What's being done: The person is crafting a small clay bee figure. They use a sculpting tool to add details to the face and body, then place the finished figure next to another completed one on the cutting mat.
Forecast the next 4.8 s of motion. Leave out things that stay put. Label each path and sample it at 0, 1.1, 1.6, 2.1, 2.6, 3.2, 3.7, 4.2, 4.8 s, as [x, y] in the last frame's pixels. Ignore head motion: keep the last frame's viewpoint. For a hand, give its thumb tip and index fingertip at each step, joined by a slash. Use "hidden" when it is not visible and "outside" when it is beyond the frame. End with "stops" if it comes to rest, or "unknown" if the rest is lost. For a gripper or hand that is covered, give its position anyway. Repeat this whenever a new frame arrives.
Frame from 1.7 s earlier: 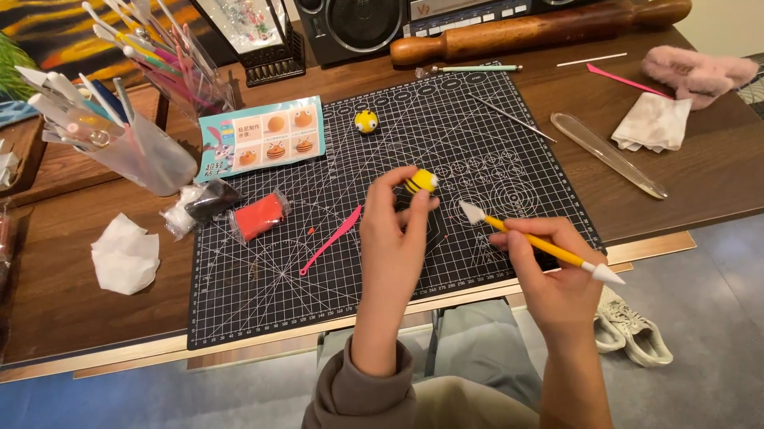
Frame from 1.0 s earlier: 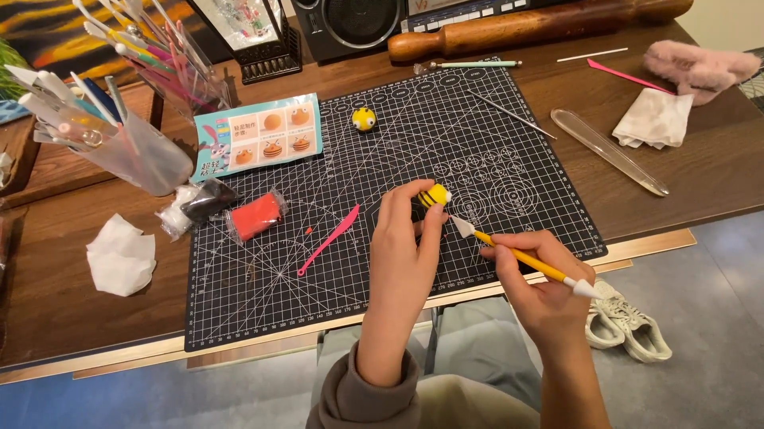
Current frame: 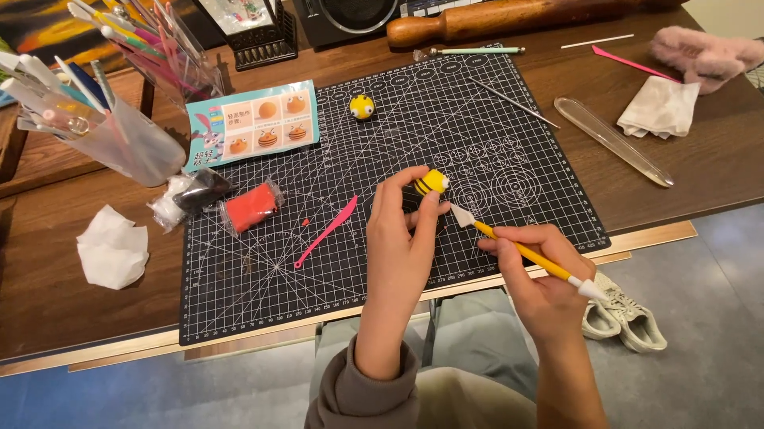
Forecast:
yellow clay bee with black stripes: [431, 184] [411, 182] [410, 182] [410, 180] [399, 181] [396, 180] [383, 176] [351, 200] [349, 206]
yellow sculpting tool with white tips: [529, 253] [503, 247] [489, 248] [504, 250] [519, 254] [518, 251] [515, 244] [473, 193] [438, 201]
left hand: [432, 197]/[426, 171] [413, 193]/[405, 171] [412, 193]/[404, 171] [412, 193]/[404, 170] [400, 202]/[391, 175] [396, 202]/[384, 175] [382, 196]/[371, 174] [344, 220]/[327, 193] [344, 223]/[326, 199]
right hand: [501, 237]/[496, 229] [478, 232]/[471, 227] [469, 235]/[462, 229] [483, 233]/[476, 226] [509, 239]/[503, 235] [512, 240]/[504, 235] [509, 231]/[503, 225] [502, 206]/[465, 182] [445, 229]/[450, 223]

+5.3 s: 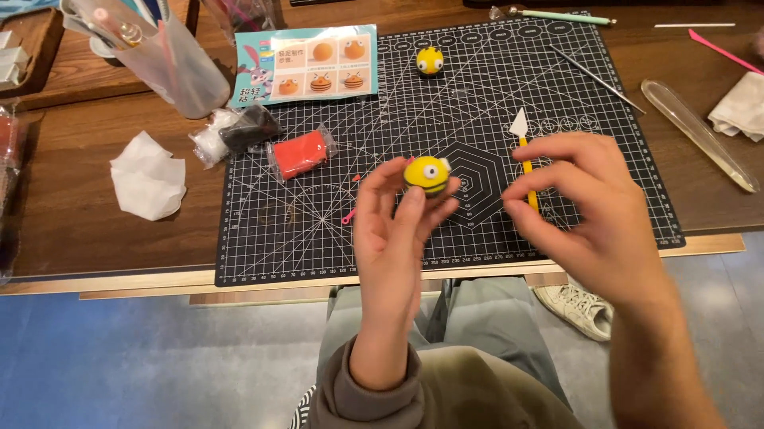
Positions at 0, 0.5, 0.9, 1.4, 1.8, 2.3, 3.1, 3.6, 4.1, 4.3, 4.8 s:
yellow clay bee with black stripes: [426, 175] [460, 184] [463, 184] [465, 185] [471, 189] [445, 141] [443, 146] [450, 146] [456, 149] stops
yellow sculpting tool with white tips: [528, 174] [528, 174] [528, 174] [528, 174] [528, 174] [528, 174] [694, 163] [550, 229] [570, 197] [564, 188] [560, 184]
left hand: [417, 192]/[407, 163] [455, 206]/[441, 179] [464, 211]/[440, 181] [473, 216]/[441, 189] [475, 219]/[446, 189] [429, 152]/[434, 128] [428, 162]/[428, 129] [434, 162]/[435, 130] [443, 168]/[440, 137] stops
right hand: [509, 198]/[509, 199] [498, 193]/[499, 192] [491, 190]/[492, 189] [492, 190]/[495, 187] [495, 200]/[513, 184] [520, 163]/[540, 138] [662, 164]/[671, 148] [510, 208]/[536, 209] [534, 187]/[546, 186] [531, 183]/[541, 180] [533, 180]/[542, 177]

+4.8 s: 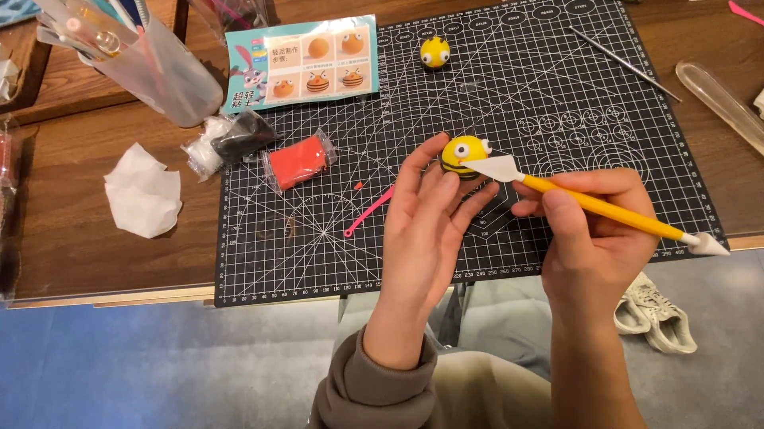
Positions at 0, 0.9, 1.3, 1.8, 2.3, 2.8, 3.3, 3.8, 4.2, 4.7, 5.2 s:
yellow sculpting tool with white tips: [593, 205] [631, 182] [643, 166] [604, 171] [601, 165] [598, 161] [597, 159] [601, 159] [598, 161] [595, 158] [592, 156]
right hand: [554, 186]/[564, 182] [601, 167]/[600, 158] [601, 161]/[600, 143] [555, 162]/[551, 154] [563, 156]/[554, 149] [559, 154]/[551, 146] [561, 154]/[551, 144] [570, 154]/[559, 147] [560, 155]/[552, 147] stops

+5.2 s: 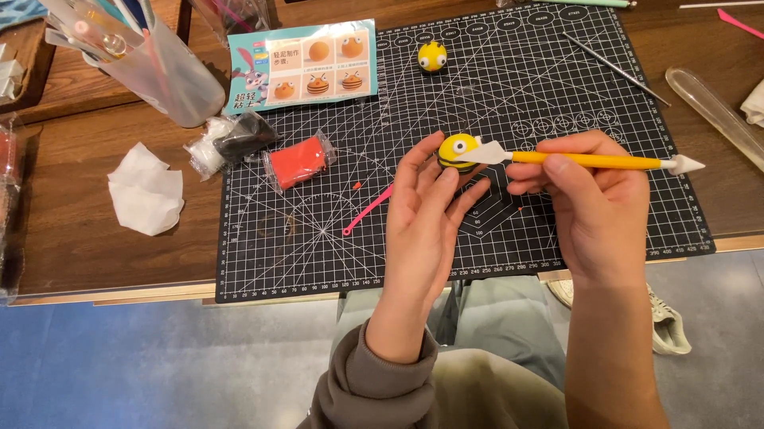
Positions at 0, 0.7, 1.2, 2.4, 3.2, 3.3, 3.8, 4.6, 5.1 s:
yellow clay bee with black stripes: [458, 153] [459, 152] [456, 158] [451, 158] [468, 162] [467, 161] [470, 163] [469, 164] [464, 163]
yellow sculpting tool with white tips: [580, 160] [582, 159] [673, 182] [591, 178] [591, 178] [591, 178] [591, 178] [591, 178] [586, 183]
left hand: [448, 172]/[443, 138] [449, 172]/[444, 137] [437, 172]/[442, 140] [448, 179]/[437, 143] [468, 185]/[455, 143] [469, 186]/[455, 143] [473, 185]/[459, 143] [464, 185]/[459, 143] [453, 177]/[450, 142]
right hand: [549, 155]/[540, 148] [550, 156]/[543, 148] [618, 155]/[628, 144] [525, 211]/[528, 206] [501, 166]/[502, 166] [496, 162]/[498, 163] [490, 158]/[494, 159] [539, 154]/[553, 140] [580, 167]/[579, 123]

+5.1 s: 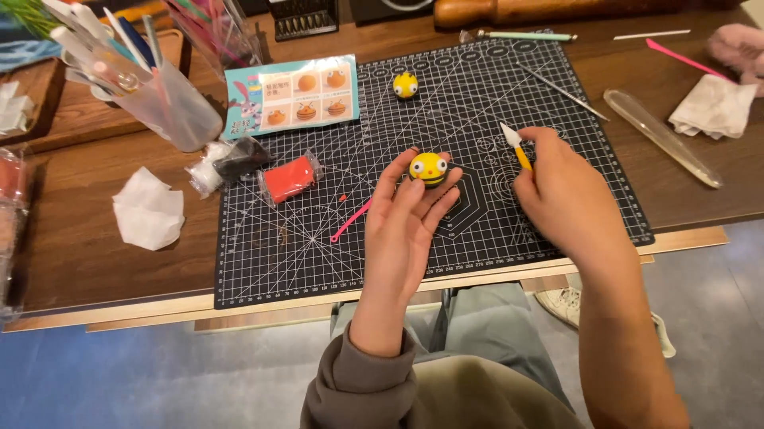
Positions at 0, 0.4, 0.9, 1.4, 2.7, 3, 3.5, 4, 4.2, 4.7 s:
yellow clay bee with black stripes: [429, 169] [392, 180] [403, 309] [418, 293] [462, 287] [462, 296] [462, 300] stops
yellow sculpting tool with white tips: [536, 185] [719, 251] outside [598, 389] [585, 262] [564, 262] [548, 256] [558, 257] stops
left hand: [419, 181]/[417, 153] [380, 198]/[376, 164] [396, 339]/[387, 281] [417, 321]/[405, 273] [453, 299]/[452, 265] [455, 307]/[453, 273] [455, 311]/[457, 275] stops
right hand: [530, 171]/[528, 136] [684, 258]/[669, 194] outside [571, 352]/[571, 347] [586, 264]/[562, 268] [560, 264]/[543, 268] [543, 256]/[528, 263] [557, 258]/[542, 265] [551, 260]/[534, 264] [551, 262]/[535, 269]

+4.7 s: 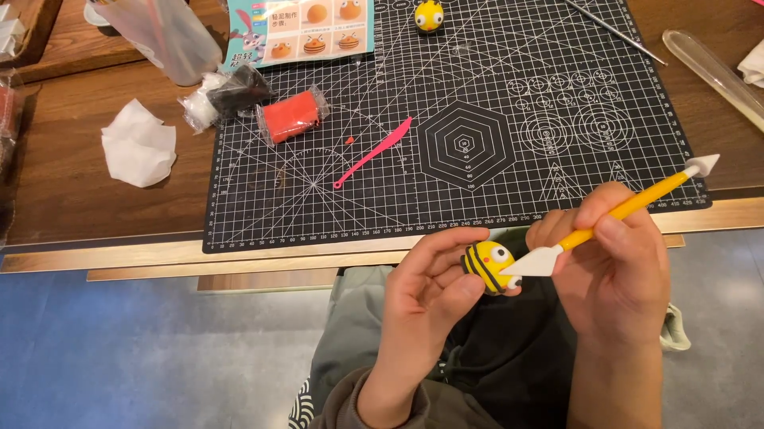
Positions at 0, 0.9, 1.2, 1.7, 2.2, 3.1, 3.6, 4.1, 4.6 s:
yellow sculpting tool with white tips: [610, 217] [622, 215] [627, 216] [628, 213] [626, 211] [633, 210] [629, 208] [634, 208] [627, 205]
right hand: [602, 220]/[581, 228] [616, 218]/[593, 226] [613, 223]/[593, 227] [612, 218]/[593, 225] [615, 214]/[593, 222] [621, 215]/[603, 225] [618, 214]/[600, 224] [622, 214]/[604, 224] [611, 212]/[594, 218]

